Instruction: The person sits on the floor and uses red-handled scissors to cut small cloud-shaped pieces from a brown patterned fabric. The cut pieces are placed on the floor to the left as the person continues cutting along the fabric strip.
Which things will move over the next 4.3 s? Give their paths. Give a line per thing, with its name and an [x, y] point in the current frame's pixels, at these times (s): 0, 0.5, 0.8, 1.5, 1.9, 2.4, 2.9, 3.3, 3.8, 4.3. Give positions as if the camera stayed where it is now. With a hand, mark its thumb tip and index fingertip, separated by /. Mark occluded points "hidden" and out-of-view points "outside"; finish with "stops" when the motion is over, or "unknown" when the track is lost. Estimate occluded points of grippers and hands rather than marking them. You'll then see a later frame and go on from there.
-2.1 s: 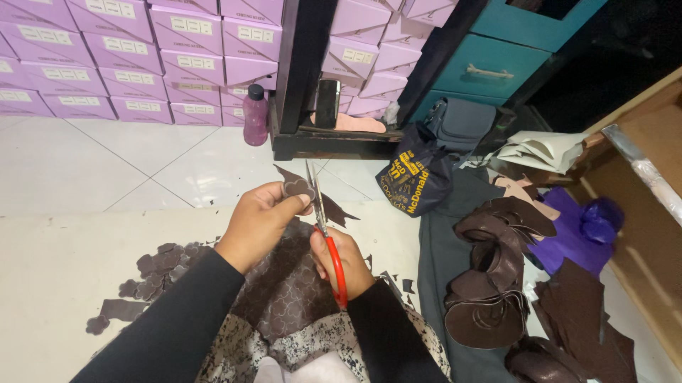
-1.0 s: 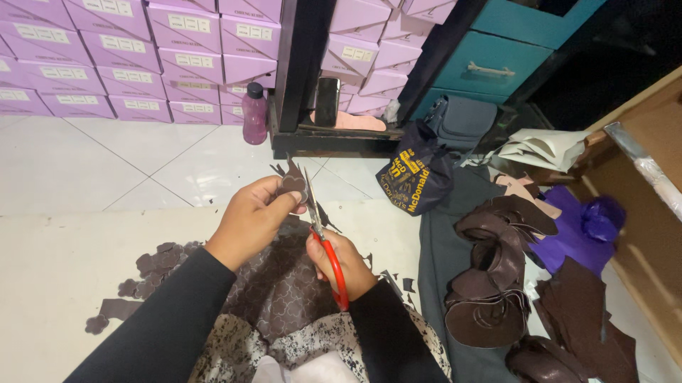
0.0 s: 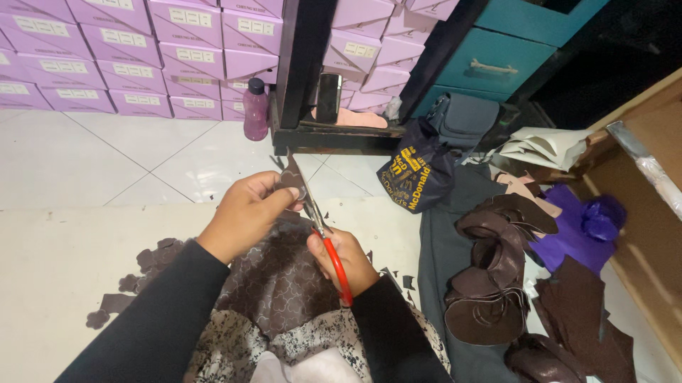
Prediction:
red-handled scissors: [322, 231] [360, 210] [346, 214] [339, 212] [338, 210] [334, 209] [329, 205] [332, 199] [315, 220] [316, 223]
small brown patterned fabric piece: [293, 184] [330, 155] [316, 158] [309, 158] [307, 157] [302, 158] [296, 154] [283, 142] [286, 181] [285, 181]
left hand: [300, 188]/[307, 192] [327, 160]/[334, 168] [316, 162]/[318, 171] [310, 165]/[311, 163] [311, 163]/[306, 165] [306, 159]/[301, 164] [299, 153]/[294, 158] [280, 139]/[285, 149] [279, 182]/[277, 192] [284, 180]/[283, 189]
right hand: [310, 235]/[314, 253] [353, 215]/[351, 237] [337, 222]/[336, 239] [327, 218]/[325, 239] [328, 214]/[324, 242] [318, 209]/[319, 238] [317, 208]/[320, 242] [317, 200]/[308, 224] [305, 232]/[308, 250] [304, 228]/[308, 249]

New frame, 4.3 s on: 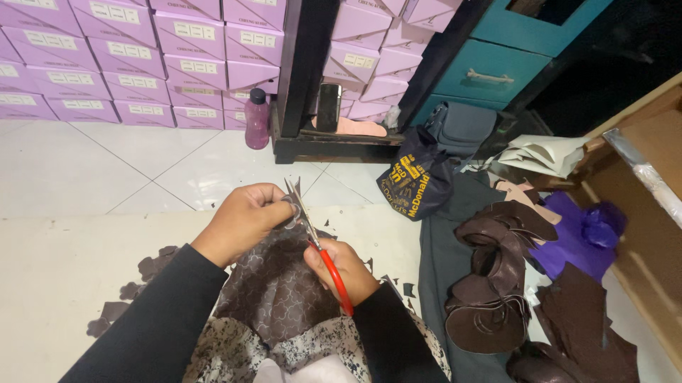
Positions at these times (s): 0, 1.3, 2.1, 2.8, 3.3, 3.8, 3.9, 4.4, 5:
red-handled scissors: [318, 245] [338, 226] [348, 220] [346, 226] [344, 216] [344, 216] [344, 216] [347, 220] [347, 226]
small brown patterned fabric piece: [292, 209] [317, 187] [328, 180] [324, 183] [321, 174] [318, 174] [319, 175] [330, 186] [329, 194]
left hand: [291, 208]/[290, 215] [318, 195]/[324, 195] [330, 188]/[334, 190] [324, 189]/[332, 190] [322, 182]/[330, 182] [321, 179]/[324, 176] [321, 177]/[319, 171] [330, 183]/[327, 182] [330, 190]/[323, 193]
right hand: [307, 249]/[310, 267] [327, 230]/[327, 246] [340, 222]/[341, 242] [337, 230]/[338, 245] [336, 220]/[335, 235] [337, 220]/[337, 237] [338, 222]/[337, 238] [340, 225]/[335, 244] [338, 229]/[332, 249]

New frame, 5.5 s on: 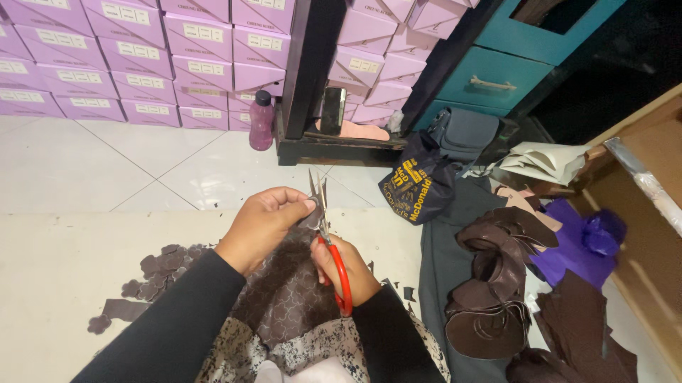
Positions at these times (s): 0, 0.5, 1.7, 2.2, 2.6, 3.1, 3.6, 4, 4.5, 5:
red-handled scissors: [326, 237] [329, 236] [338, 230] [337, 235] [336, 237] [351, 230] [349, 220] [356, 218] [378, 215] [381, 220]
small brown patterned fabric piece: [312, 212] [312, 209] [317, 200] [315, 204] [305, 203] [300, 204] [200, 228] hidden hidden hidden
left hand: [310, 205]/[313, 207] [309, 203]/[313, 205] [318, 201]/[322, 202] [319, 204]/[321, 208] [313, 204]/[315, 208] [299, 205]/[306, 208] [202, 234]/[199, 225] [222, 223]/[213, 211] [290, 270]/[288, 263] [288, 255]/[282, 249]
right hand: [319, 243]/[314, 258] [319, 240]/[321, 259] [328, 232]/[325, 245] [328, 239]/[330, 254] [329, 240]/[333, 259] [345, 228]/[343, 254] [344, 219]/[339, 240] [354, 216]/[343, 235] [381, 212]/[364, 233] [381, 222]/[366, 242]

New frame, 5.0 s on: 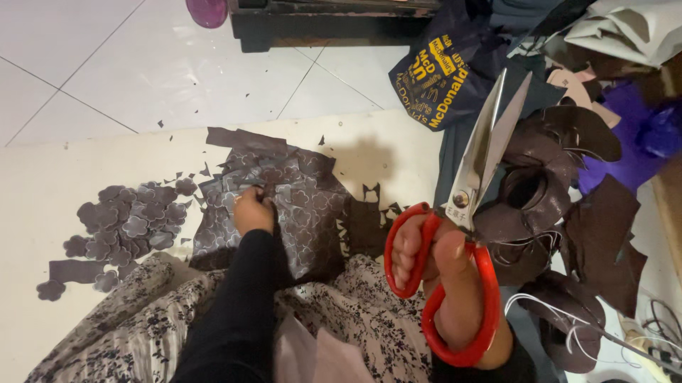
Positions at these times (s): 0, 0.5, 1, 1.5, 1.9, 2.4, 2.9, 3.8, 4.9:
red-handled scissors: [456, 218] [455, 257] [461, 261] [435, 247] [468, 212] [521, 262] [374, 345] [360, 280] [355, 275]
jagged brown patterned fabric scrap: hidden hidden hidden [294, 161] [371, 78] [385, 270] [302, 255] [255, 165] [283, 196]
left hand: [271, 196]/[261, 188] [267, 204]/[260, 192] [274, 185]/[273, 178] [299, 153]/[293, 152] [345, 80]/[340, 74] [360, 292]/[368, 272] [311, 281]/[306, 262] [271, 188]/[260, 176] [306, 217]/[283, 229]
right hand: [464, 239]/[413, 255] [450, 281]/[406, 294] [463, 296]/[416, 303] [411, 258]/[398, 283] [443, 213]/[408, 247] [403, 317]/[441, 305] outside/[340, 376] [320, 315]/[327, 300] [332, 301]/[330, 305]

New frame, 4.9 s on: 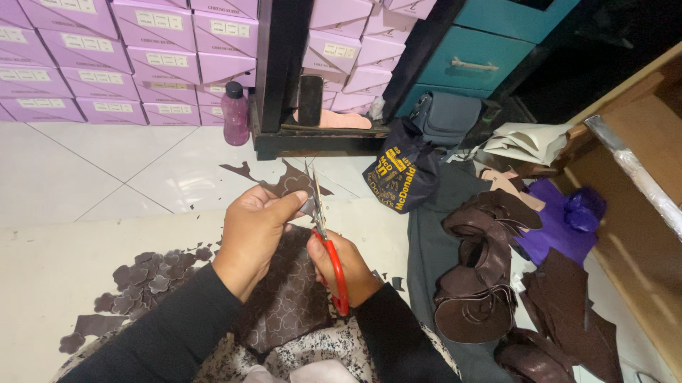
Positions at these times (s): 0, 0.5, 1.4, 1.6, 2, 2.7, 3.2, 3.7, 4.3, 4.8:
jagged brown patterned fabric scrap: [293, 187] [295, 188] [287, 187] [286, 187] [284, 187] [289, 196] [289, 199] [303, 204] [306, 201] [299, 201]
left hand: [301, 194]/[292, 203] [302, 195]/[292, 202] [294, 193]/[293, 186] [294, 192]/[293, 187] [289, 195]/[288, 190] [295, 203]/[296, 203] [297, 201]/[299, 195] [307, 205]/[297, 201] [310, 199]/[299, 204] [303, 200]/[289, 201]
right hand: [312, 240]/[311, 258] [315, 237]/[315, 261] [314, 244]/[322, 267] [314, 244]/[321, 267] [312, 248]/[321, 270] [315, 255]/[320, 269] [318, 255]/[318, 268] [323, 248]/[322, 264] [318, 240]/[315, 260] [319, 245]/[326, 266]

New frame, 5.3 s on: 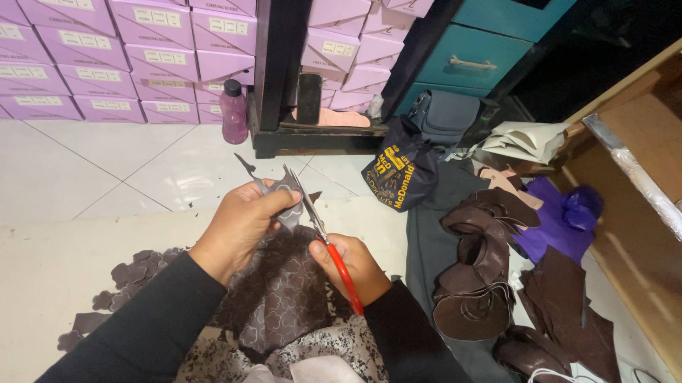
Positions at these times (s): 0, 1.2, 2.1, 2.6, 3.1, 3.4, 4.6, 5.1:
left hand: [295, 194]/[293, 196] [294, 203]/[298, 205] [293, 204]/[298, 207] [290, 204]/[294, 206] [300, 200]/[308, 202] [301, 200]/[307, 204] [288, 202]/[298, 201] [289, 205]/[297, 207]

